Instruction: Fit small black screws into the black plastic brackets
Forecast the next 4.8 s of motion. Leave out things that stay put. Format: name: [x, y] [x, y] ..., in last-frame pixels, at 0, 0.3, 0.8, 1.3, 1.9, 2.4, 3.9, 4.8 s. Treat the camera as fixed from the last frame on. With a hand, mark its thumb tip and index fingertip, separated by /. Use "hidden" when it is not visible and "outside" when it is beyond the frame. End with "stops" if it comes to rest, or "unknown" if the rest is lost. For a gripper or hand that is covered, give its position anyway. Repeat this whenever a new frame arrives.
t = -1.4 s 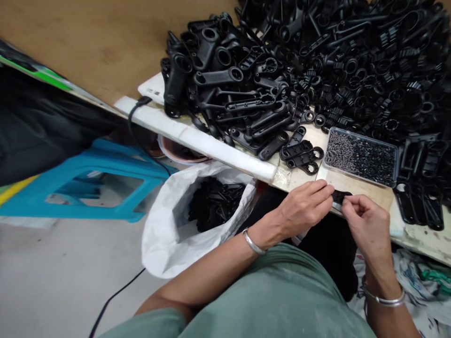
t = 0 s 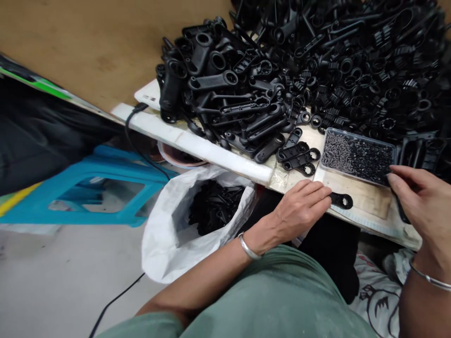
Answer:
left hand: [328, 203]/[329, 204] [329, 204]/[332, 204] [329, 202]/[330, 202] [347, 218]/[353, 218] [343, 215]/[352, 220] [349, 216]/[350, 215] [346, 217]/[345, 214] [330, 206]/[332, 204]
right hand: [389, 177]/[386, 169] [372, 168]/[370, 165] unknown

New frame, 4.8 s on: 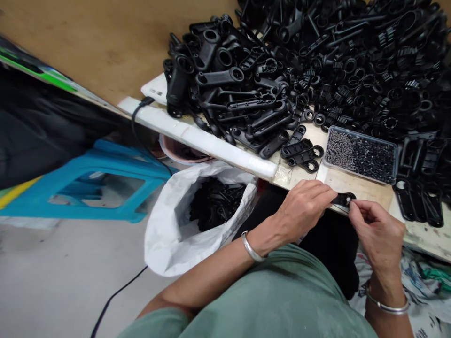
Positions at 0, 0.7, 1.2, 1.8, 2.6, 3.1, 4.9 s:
black plastic bracket: [340, 198] [340, 197] [338, 198] [340, 197] [351, 203] [354, 205] [433, 191]
black plastic bracket: [309, 155] [309, 155] [309, 155] [309, 155] [309, 155] [309, 155] [321, 167]
left hand: [332, 201]/[334, 200] [331, 200]/[336, 200] [331, 209]/[341, 204] [335, 209]/[337, 204] [340, 210]/[353, 201] [345, 223]/[363, 215] [311, 171]/[312, 174]
right hand: [353, 203]/[350, 205] [346, 205]/[343, 207] [348, 203]/[346, 208] [347, 201]/[348, 211] [362, 212]/[366, 192] [356, 207]/[359, 195] [420, 212]/[423, 196]

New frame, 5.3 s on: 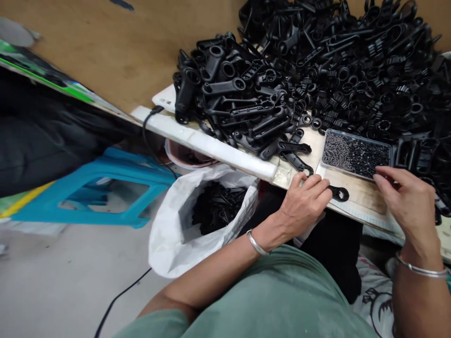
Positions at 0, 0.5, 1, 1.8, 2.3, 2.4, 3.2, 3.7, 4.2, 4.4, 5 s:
small black screw: hidden hidden hidden hidden [366, 167] [365, 169] [359, 181] [359, 179] [358, 182] [357, 183] hidden
left hand: [327, 192]/[325, 197] [325, 195]/[325, 200] [326, 174]/[326, 182] [337, 152]/[336, 164] [352, 165]/[355, 165] [354, 169]/[355, 167] [354, 180]/[357, 179] [353, 182]/[358, 180] [351, 185]/[360, 184] [349, 185]/[360, 184] [356, 183]/[360, 190]
right hand: [376, 175]/[373, 169] [361, 163]/[360, 163] [356, 164]/[355, 163] [371, 164]/[363, 159] [367, 171]/[366, 162] [366, 172]/[366, 164] [362, 185]/[363, 180] [361, 186]/[362, 176] [354, 188]/[361, 183] [353, 190]/[360, 183] [355, 188]/[350, 185]

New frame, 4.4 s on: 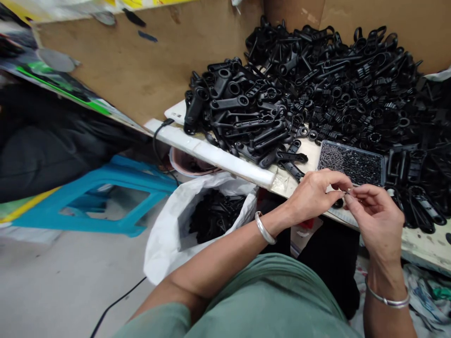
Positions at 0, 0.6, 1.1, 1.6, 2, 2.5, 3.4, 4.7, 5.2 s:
small black screw: [349, 191] hidden hidden [349, 199] [349, 207] [340, 206] hidden hidden hidden
left hand: [342, 192]/[352, 192] [348, 191]/[352, 197] [342, 193]/[350, 194] [333, 197]/[339, 195] [327, 205]/[330, 205] [326, 205]/[333, 203] [332, 203]/[336, 205] [331, 209]/[334, 203] [327, 207]/[334, 203]
right hand: [346, 197]/[352, 191] [347, 196]/[343, 193] [346, 198]/[340, 198] [350, 197]/[347, 200] [352, 209]/[350, 210] [343, 208]/[339, 211] [347, 211]/[343, 213] [341, 210]/[338, 212] [334, 209]/[333, 217]

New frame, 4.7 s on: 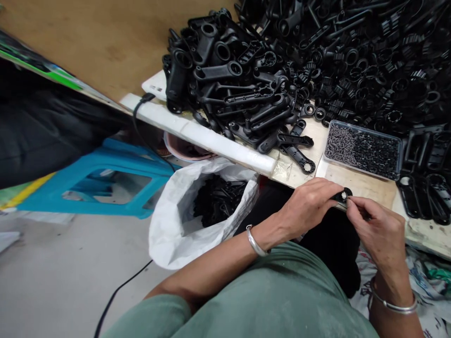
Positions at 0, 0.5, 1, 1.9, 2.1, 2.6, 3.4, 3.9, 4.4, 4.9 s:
black plastic bracket: [340, 194] [341, 194] [339, 196] [345, 195] [350, 196] [353, 199] outside hidden hidden hidden
black plastic bracket: [301, 159] [301, 159] [301, 159] [301, 159] [301, 159] [301, 159] [303, 161] [322, 177] [323, 161] [334, 185]
black plastic bracket: [296, 140] [296, 140] [296, 140] [296, 140] [296, 140] [296, 140] [296, 140] [307, 149] [306, 145] [306, 145]
left hand: [340, 200]/[343, 193] [336, 198]/[344, 193] [336, 199]/[344, 196] [343, 203]/[351, 195] [340, 207]/[358, 199] [347, 218]/[355, 209] [301, 161]/[303, 165] [319, 175]/[319, 178] [316, 161]/[320, 162] [330, 193]/[332, 186]
right hand: [350, 201]/[347, 203] [343, 200]/[341, 207] [342, 200]/[343, 212] [351, 202]/[361, 181] [348, 200]/[356, 183] [351, 205]/[354, 185] outside unknown

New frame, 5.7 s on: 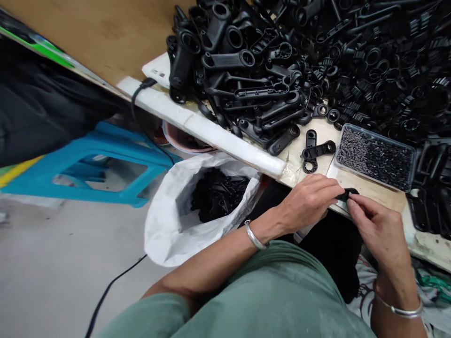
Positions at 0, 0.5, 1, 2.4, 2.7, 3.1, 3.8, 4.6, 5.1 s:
black plastic bracket: [344, 194] [343, 197] [344, 197] [359, 199] [359, 199] [359, 199] [359, 199] [359, 199] [352, 198]
small black screw: hidden hidden hidden hidden hidden [388, 174] [380, 186] [380, 192] [372, 200]
left hand: [339, 198]/[343, 194] [339, 199]/[342, 197] [340, 198]/[342, 195] [362, 157]/[356, 168] [358, 154]/[363, 163] [360, 161]/[369, 163] [380, 185]/[379, 185] [376, 191]/[379, 196] [343, 196]/[346, 192]
right hand: [349, 202]/[345, 197] [352, 206]/[346, 210] [352, 207]/[345, 208] [382, 168]/[377, 171] [390, 168]/[387, 165] [387, 175]/[392, 169] [378, 191]/[381, 184] [381, 196]/[374, 189] [375, 202]/[371, 201]

